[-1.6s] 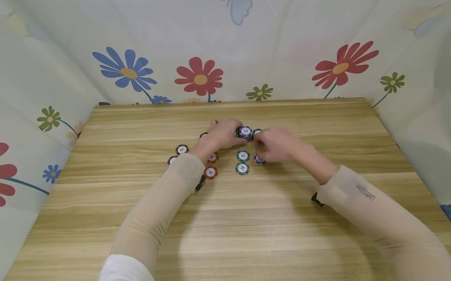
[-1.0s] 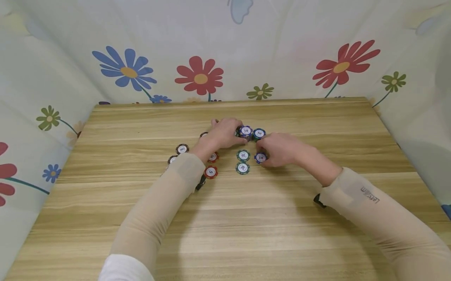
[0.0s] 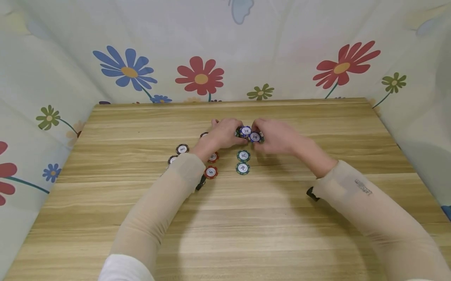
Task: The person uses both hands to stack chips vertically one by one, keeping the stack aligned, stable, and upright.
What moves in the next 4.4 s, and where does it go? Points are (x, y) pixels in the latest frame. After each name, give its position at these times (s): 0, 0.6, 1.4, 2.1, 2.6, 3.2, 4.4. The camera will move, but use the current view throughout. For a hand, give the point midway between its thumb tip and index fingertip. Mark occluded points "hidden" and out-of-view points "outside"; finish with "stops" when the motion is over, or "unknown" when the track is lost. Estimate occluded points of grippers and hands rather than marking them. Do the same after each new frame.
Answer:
purple poker chip: (255, 137) (250, 129) (246, 131) stops
left hand: (248, 137) (248, 136) (247, 137) (248, 136) (246, 135) (238, 136) (236, 137)
right hand: (257, 140) (253, 132) (248, 132) (249, 132) (256, 141) (254, 151) (246, 156)

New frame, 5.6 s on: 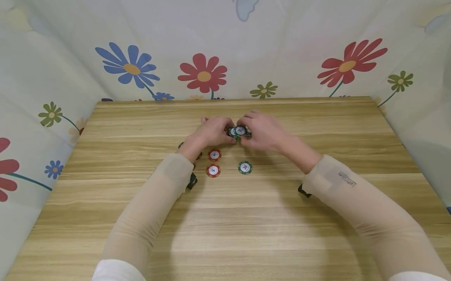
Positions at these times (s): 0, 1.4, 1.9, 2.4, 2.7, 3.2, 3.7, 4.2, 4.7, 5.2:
green poker chip: (245, 167) (245, 167) (245, 167) (245, 167) (245, 167) (245, 168) (243, 151) (239, 135) (235, 132) (234, 131)
right hand: (244, 133) (239, 133) (243, 140) (247, 167) (248, 170) (250, 169) (247, 153) (243, 136) (240, 133) (238, 133)

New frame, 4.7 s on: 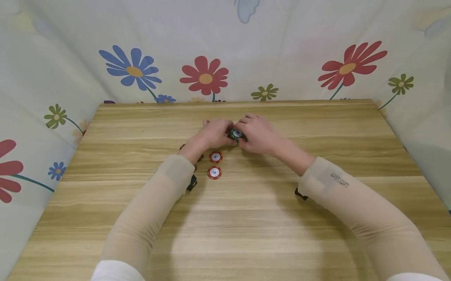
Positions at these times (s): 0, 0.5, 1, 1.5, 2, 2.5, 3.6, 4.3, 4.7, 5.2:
red poker chip: (214, 173) (214, 173) (214, 173) (214, 173) (214, 173) (214, 173) (214, 172) (215, 172) (223, 158) (228, 137)
left hand: (239, 138) (238, 138) (239, 138) (238, 137) (232, 139) (229, 139) stops
right hand: (241, 135) (240, 135) (239, 134) (240, 135) (237, 140) (232, 151) (220, 173) (221, 171) (228, 158) (233, 138)

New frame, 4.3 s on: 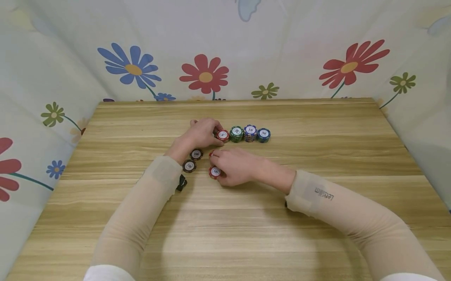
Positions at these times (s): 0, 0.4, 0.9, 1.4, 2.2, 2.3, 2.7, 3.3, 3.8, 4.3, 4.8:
red poker chip: (215, 172) (223, 158) (228, 136) (224, 134) stops
red poker chip: (212, 155) (212, 155) (212, 155) (212, 155) (212, 155) (212, 155) (212, 155) (212, 155) (215, 156) (218, 156) (224, 141)
left hand: (227, 139) (227, 138) (226, 138) (226, 138) (226, 138) (226, 137) (226, 137) (219, 131) (217, 133) (218, 134) (222, 135)
right hand: (221, 171) (228, 157) (233, 137) (229, 135) (227, 135) (227, 135) (228, 139) (225, 157) (221, 157) (224, 157) (230, 143)

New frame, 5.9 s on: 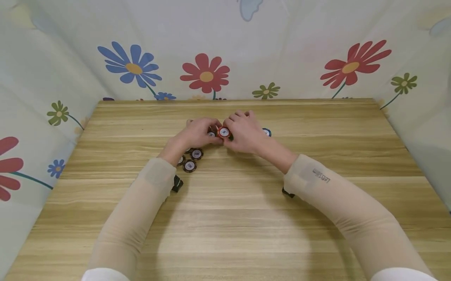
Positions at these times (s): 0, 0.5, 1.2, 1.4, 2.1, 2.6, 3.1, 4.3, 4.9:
black poker chip: (197, 155) (197, 155) (197, 155) (197, 155) (197, 155) (197, 155) (197, 154) (198, 152) (202, 137)
left hand: (227, 135) (226, 135) (222, 134) (215, 134) (189, 141) (190, 148) (203, 152) (202, 153) (207, 139)
right hand: (229, 135) (228, 135) (226, 133) (225, 134) (218, 138) stops

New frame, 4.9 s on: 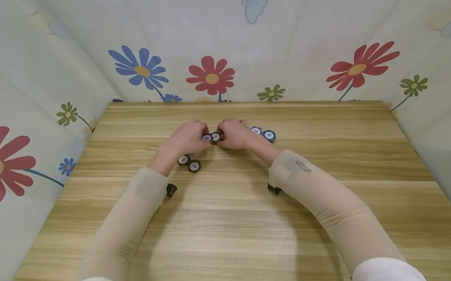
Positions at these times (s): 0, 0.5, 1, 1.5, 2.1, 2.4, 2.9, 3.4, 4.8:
black poker chip: (192, 149) (192, 149) (192, 149) (192, 149) (192, 149) (193, 147) (194, 148) (197, 139) (215, 136)
left hand: (212, 140) (216, 138) (218, 139) (220, 134) (199, 146) (196, 150) (195, 151) (200, 145) (220, 139)

